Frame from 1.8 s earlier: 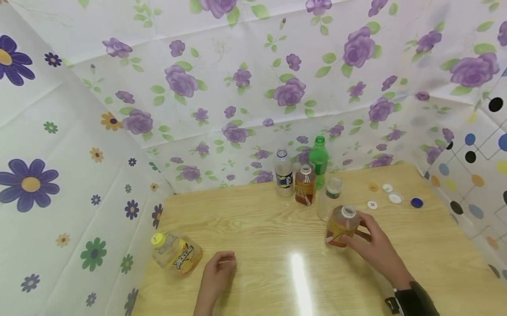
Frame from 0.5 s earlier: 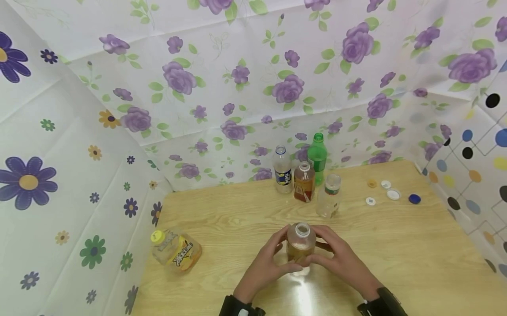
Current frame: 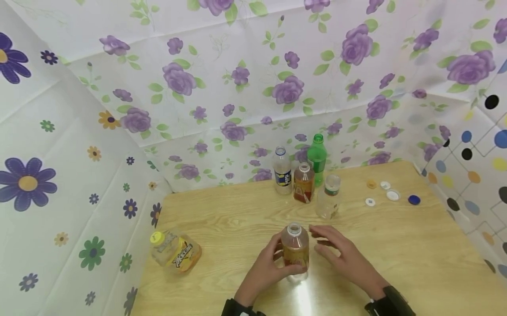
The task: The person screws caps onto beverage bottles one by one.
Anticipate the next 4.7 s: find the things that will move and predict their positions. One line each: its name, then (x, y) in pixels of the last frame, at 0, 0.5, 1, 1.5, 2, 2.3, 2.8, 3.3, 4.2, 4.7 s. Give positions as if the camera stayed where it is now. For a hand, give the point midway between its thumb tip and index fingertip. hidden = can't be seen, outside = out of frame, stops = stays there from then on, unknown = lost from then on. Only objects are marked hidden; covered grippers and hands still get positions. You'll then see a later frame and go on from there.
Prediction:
tea bottle with gold and red label: (295, 247) (288, 251) (286, 249) (285, 250) (284, 249) (286, 249) stops
small white bottle cap: (370, 202) (370, 202) (369, 202) (366, 212) (357, 223) (344, 225) (301, 230) (283, 238) (285, 239) (285, 234)
right hand: (309, 234) (357, 211) (363, 202) (359, 210) (349, 221) (335, 223) (296, 228) (280, 237) (279, 240) (277, 236)

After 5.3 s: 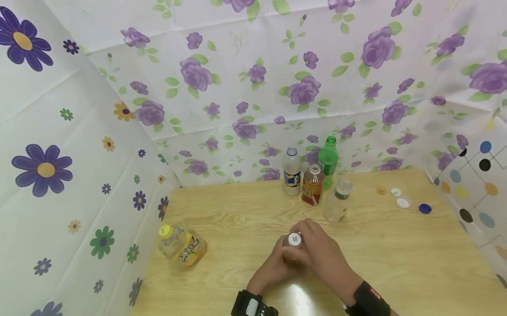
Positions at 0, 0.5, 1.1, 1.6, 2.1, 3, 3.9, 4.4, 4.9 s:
tea bottle with gold and red label: (295, 252) (295, 253) (295, 254) (295, 255) (294, 256) (297, 255) (302, 257) stops
small white bottle cap: (295, 239) (294, 241) (295, 242) (296, 242) (295, 244) (299, 242) (317, 241) hidden hidden
left hand: (297, 248) (296, 247) (297, 248) (298, 250) (301, 251) (298, 254) (299, 258) stops
right hand: (282, 239) (284, 237) (283, 236) (281, 236) (283, 242) (287, 245) (309, 237) (313, 231) (313, 233)

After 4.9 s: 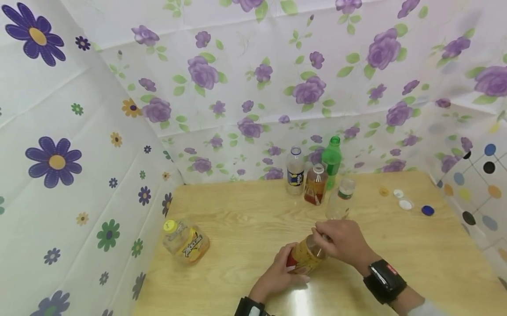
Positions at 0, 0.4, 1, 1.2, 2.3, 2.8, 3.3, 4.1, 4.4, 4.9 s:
tea bottle with gold and red label: (307, 255) (307, 254) (309, 261) (306, 259) (305, 254) (302, 253) (293, 253) (303, 252) (296, 252) (298, 253)
left hand: (301, 258) (303, 259) (302, 263) (301, 261) (297, 256) (295, 255) (286, 253) (291, 252) stops
right hand: (316, 231) (321, 229) (326, 231) (323, 236) (321, 232) (320, 228) (310, 238) (323, 232) (312, 236) (316, 226)

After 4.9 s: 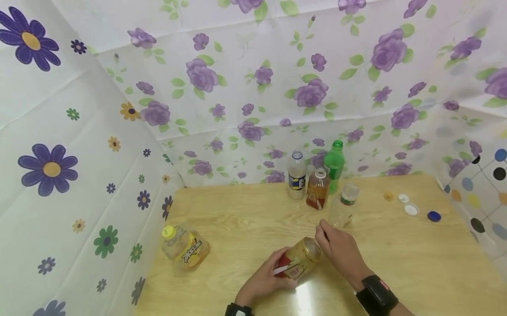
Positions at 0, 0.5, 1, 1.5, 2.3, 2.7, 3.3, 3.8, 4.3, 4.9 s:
tea bottle with gold and red label: (299, 260) (309, 264) (307, 264) (306, 262) (301, 268) (302, 270) (304, 273) (304, 271) (255, 236) (245, 234)
small white bottle cap: (328, 249) (332, 250) (335, 251) hidden hidden hidden hidden (329, 273) (256, 213) (243, 213)
left hand: (291, 262) (299, 266) (297, 266) (296, 264) (298, 266) (298, 268) (301, 271) (298, 267) (255, 233) (244, 231)
right hand: (318, 233) (335, 241) (324, 245) (328, 242) (318, 254) (322, 257) (328, 262) (327, 261) (322, 263) (321, 264)

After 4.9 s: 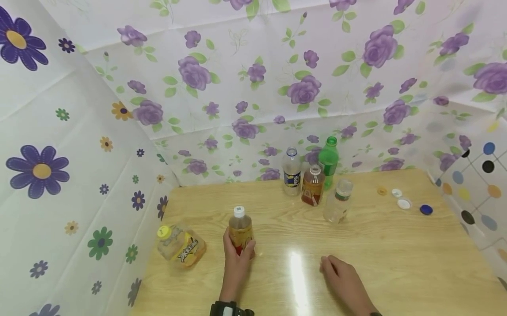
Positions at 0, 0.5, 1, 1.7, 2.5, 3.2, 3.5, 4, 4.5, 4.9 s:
tea bottle with gold and red label: (241, 232) (237, 233) (231, 235) (222, 236) (216, 234) (216, 231) (216, 231) (215, 232) (216, 233) (219, 231)
small white bottle cap: (238, 212) (231, 213) (226, 217) (213, 222) (207, 222) (206, 220) (207, 220) (205, 220) (207, 221) (210, 219)
clear wide-mouth bottle with green neck band: (338, 202) (338, 202) (338, 202) (338, 202) (338, 202) (328, 226) (322, 228) (320, 230) stops
left hand: (240, 230) (237, 231) (233, 232) (224, 233) (219, 230) (219, 229) (218, 230) (219, 232) (217, 239) (226, 246)
right hand: (317, 260) (322, 254) (340, 224) (343, 209) (337, 202) (324, 223) (318, 226) (317, 228) stops

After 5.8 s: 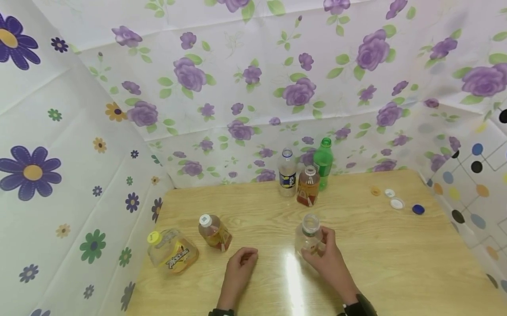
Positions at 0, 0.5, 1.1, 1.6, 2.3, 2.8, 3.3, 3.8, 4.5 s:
clear wide-mouth bottle with green neck band: (309, 238) (298, 246) (294, 250) (292, 252) (285, 258) stops
left hand: (255, 250) (281, 252) stops
right hand: (304, 237) (295, 245) (292, 249) (290, 251) (283, 255) (284, 256) stops

